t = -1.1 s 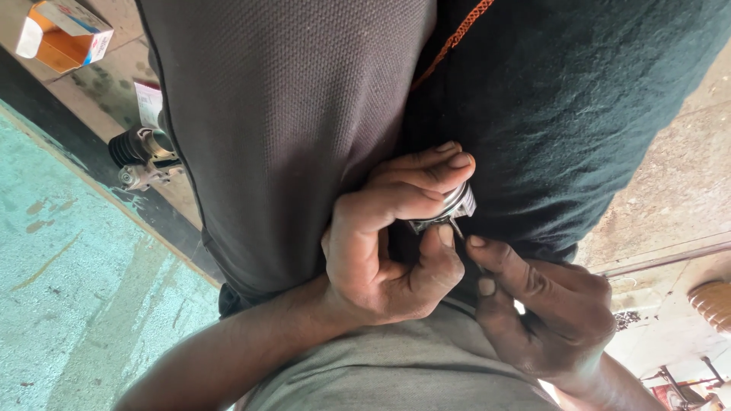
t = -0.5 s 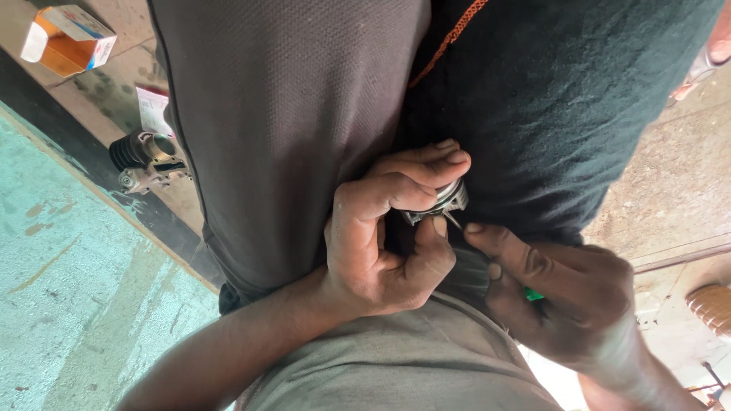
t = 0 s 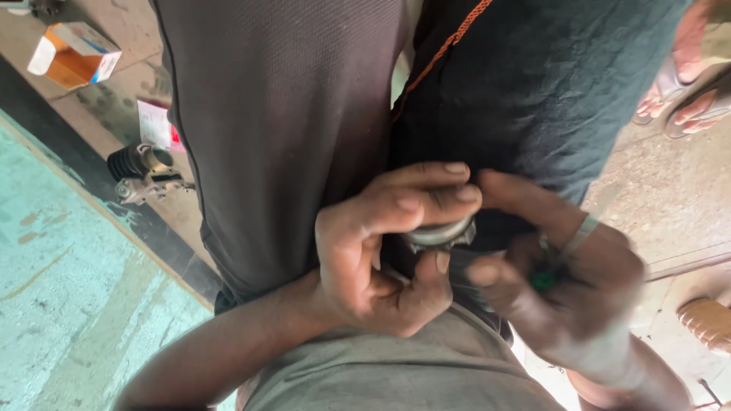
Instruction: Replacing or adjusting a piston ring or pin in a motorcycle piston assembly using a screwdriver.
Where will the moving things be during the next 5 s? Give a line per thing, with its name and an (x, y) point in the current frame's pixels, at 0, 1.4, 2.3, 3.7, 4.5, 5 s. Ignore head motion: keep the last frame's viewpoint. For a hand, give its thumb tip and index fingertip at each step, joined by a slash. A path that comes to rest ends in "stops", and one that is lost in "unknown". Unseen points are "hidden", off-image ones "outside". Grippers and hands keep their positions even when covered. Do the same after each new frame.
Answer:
silver metal piston: (441, 233) (483, 218) (478, 213) (433, 178) stops
green-handled screwdriver: (554, 266) (579, 239) (588, 217) (508, 259) (515, 255) (512, 269)
left hand: (442, 237)/(408, 204) (493, 270)/(464, 198) (474, 255)/(458, 169) (425, 197)/(433, 149) (428, 201)/(431, 148) (430, 201)/(431, 147)
right hand: (484, 255)/(501, 192) (508, 241)/(512, 154) (492, 236)/(540, 117) (491, 249)/(484, 225) (510, 250)/(481, 221) (509, 266)/(486, 226)

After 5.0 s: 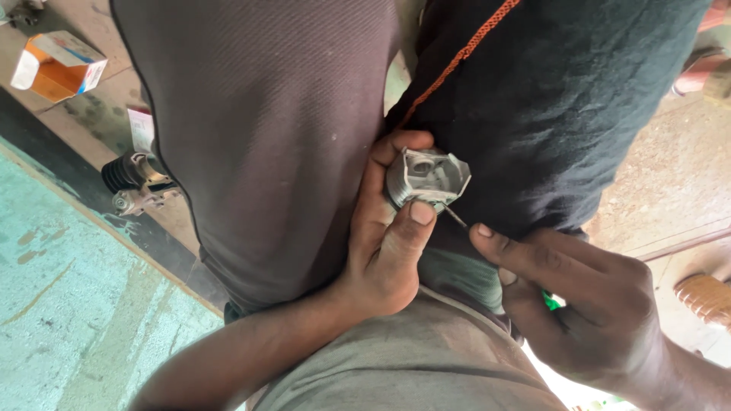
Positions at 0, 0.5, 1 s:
green-handled screwdriver: (514, 271) (506, 270) (498, 260)

